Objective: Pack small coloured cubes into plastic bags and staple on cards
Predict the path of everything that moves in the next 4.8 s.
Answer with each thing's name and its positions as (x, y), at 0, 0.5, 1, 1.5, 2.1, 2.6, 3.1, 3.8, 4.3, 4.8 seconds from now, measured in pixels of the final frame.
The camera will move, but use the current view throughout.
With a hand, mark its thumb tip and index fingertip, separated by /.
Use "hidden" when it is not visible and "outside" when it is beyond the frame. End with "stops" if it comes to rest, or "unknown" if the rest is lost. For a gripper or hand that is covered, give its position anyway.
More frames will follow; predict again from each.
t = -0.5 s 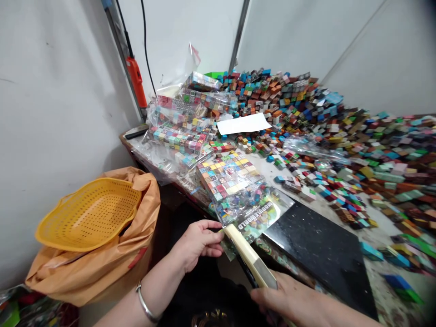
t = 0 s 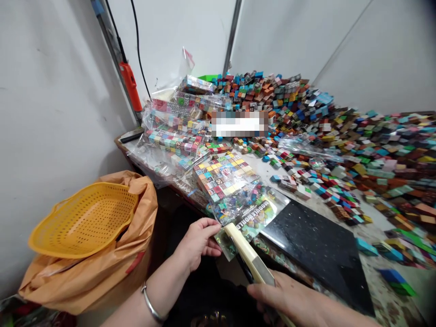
cream plier stapler: (253, 262) (252, 259) (250, 261) (250, 264) (249, 261) (249, 264) (256, 272) (259, 271) (263, 267) (260, 266)
left hand: (222, 225)/(220, 228) (219, 227)/(218, 228) (222, 227)/(219, 229) (222, 227)/(218, 230) (213, 221)/(221, 237) (207, 218)/(227, 238) (226, 239)/(231, 243) (226, 237)/(229, 242) (224, 235)/(229, 242) (221, 231)/(233, 237)
right hand: (251, 287)/(256, 299) (248, 282)/(251, 291) (249, 291)/(251, 299) (248, 290)/(252, 300) (246, 286)/(251, 294) (247, 291)/(248, 290) (259, 301)/(252, 295) (260, 294)/(259, 299) (265, 287)/(261, 276) (259, 284)/(253, 270)

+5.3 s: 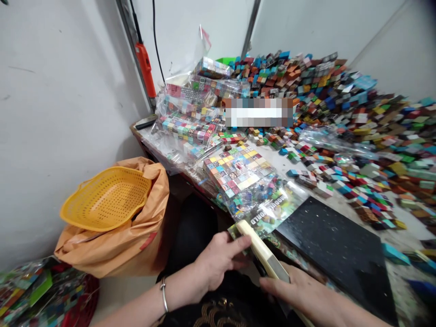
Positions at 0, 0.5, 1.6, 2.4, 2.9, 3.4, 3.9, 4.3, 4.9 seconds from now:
cream plier stapler: (267, 257) (259, 255) (266, 264) (264, 262) (264, 260) (261, 254) (259, 259) (249, 256) (256, 258)
left hand: (248, 235)/(252, 238) (267, 254)/(267, 253) (239, 235)/(237, 251) (266, 294)/(261, 265) (241, 242)/(242, 246) (234, 223)/(231, 238) (233, 223)/(231, 236) (230, 222)/(226, 233) (231, 217)/(228, 229)

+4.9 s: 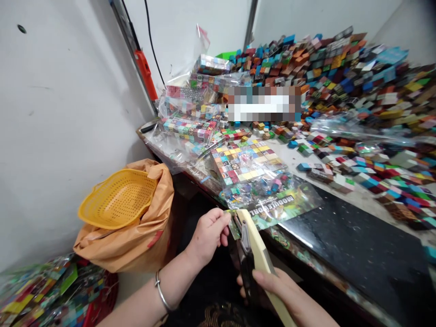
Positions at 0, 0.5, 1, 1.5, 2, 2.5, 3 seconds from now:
cream plier stapler: (258, 258) (256, 255) (256, 252) (253, 253) (265, 271) stops
left hand: (230, 214)/(227, 227) (234, 220)/(232, 224) (232, 197)/(239, 212) (232, 201)/(238, 215) (231, 199)/(238, 211) (239, 227)/(238, 235) (236, 225)/(236, 232)
right hand: (256, 269)/(244, 274) (251, 270)/(244, 272) (247, 263)/(245, 280) (242, 266)/(245, 283) (258, 287)/(249, 263) (260, 287)/(252, 268) (272, 284)/(268, 252)

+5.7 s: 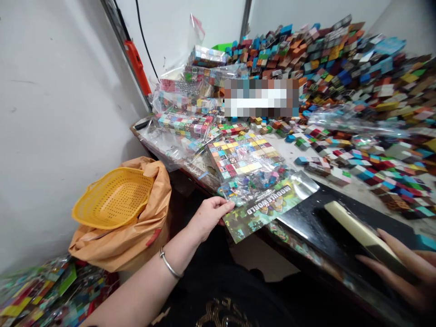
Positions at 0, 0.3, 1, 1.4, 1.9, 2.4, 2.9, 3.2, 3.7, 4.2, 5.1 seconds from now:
left hand: (235, 203)/(233, 210) (235, 208)/(234, 211) (233, 216)/(233, 212) (235, 216)/(234, 212) (234, 217)/(234, 214) (232, 218)/(234, 224) (233, 218)/(237, 226) (234, 218)/(236, 224) (235, 215)/(236, 221) stops

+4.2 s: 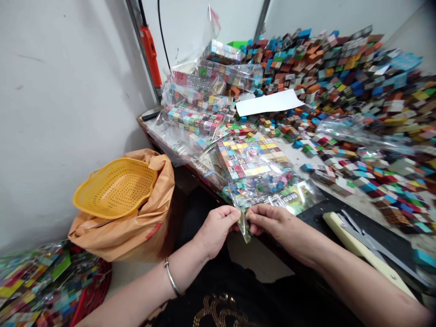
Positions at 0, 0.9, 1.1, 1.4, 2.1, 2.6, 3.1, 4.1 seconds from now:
left hand: (241, 212)/(243, 220) (243, 214)/(244, 223) (241, 212)/(243, 222) (241, 210)/(243, 219) (248, 205)/(244, 211) (247, 199)/(245, 210) (251, 200)/(247, 208) (262, 211)/(257, 219)
right hand: (249, 214)/(250, 223) (251, 212)/(255, 229) (256, 254)/(270, 276) (259, 240)/(254, 259) (257, 235)/(258, 256) (257, 230)/(257, 250) (257, 221)/(257, 242) (384, 268)/(426, 252)

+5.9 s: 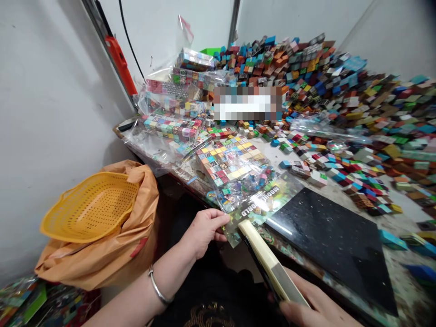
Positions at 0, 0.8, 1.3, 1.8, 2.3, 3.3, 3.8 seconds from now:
left hand: (232, 216)/(231, 220) (228, 217)/(233, 211) (227, 218)/(234, 215) (224, 215)/(222, 214) (249, 230)/(249, 232) (246, 231)/(246, 233) (243, 232)/(243, 233)

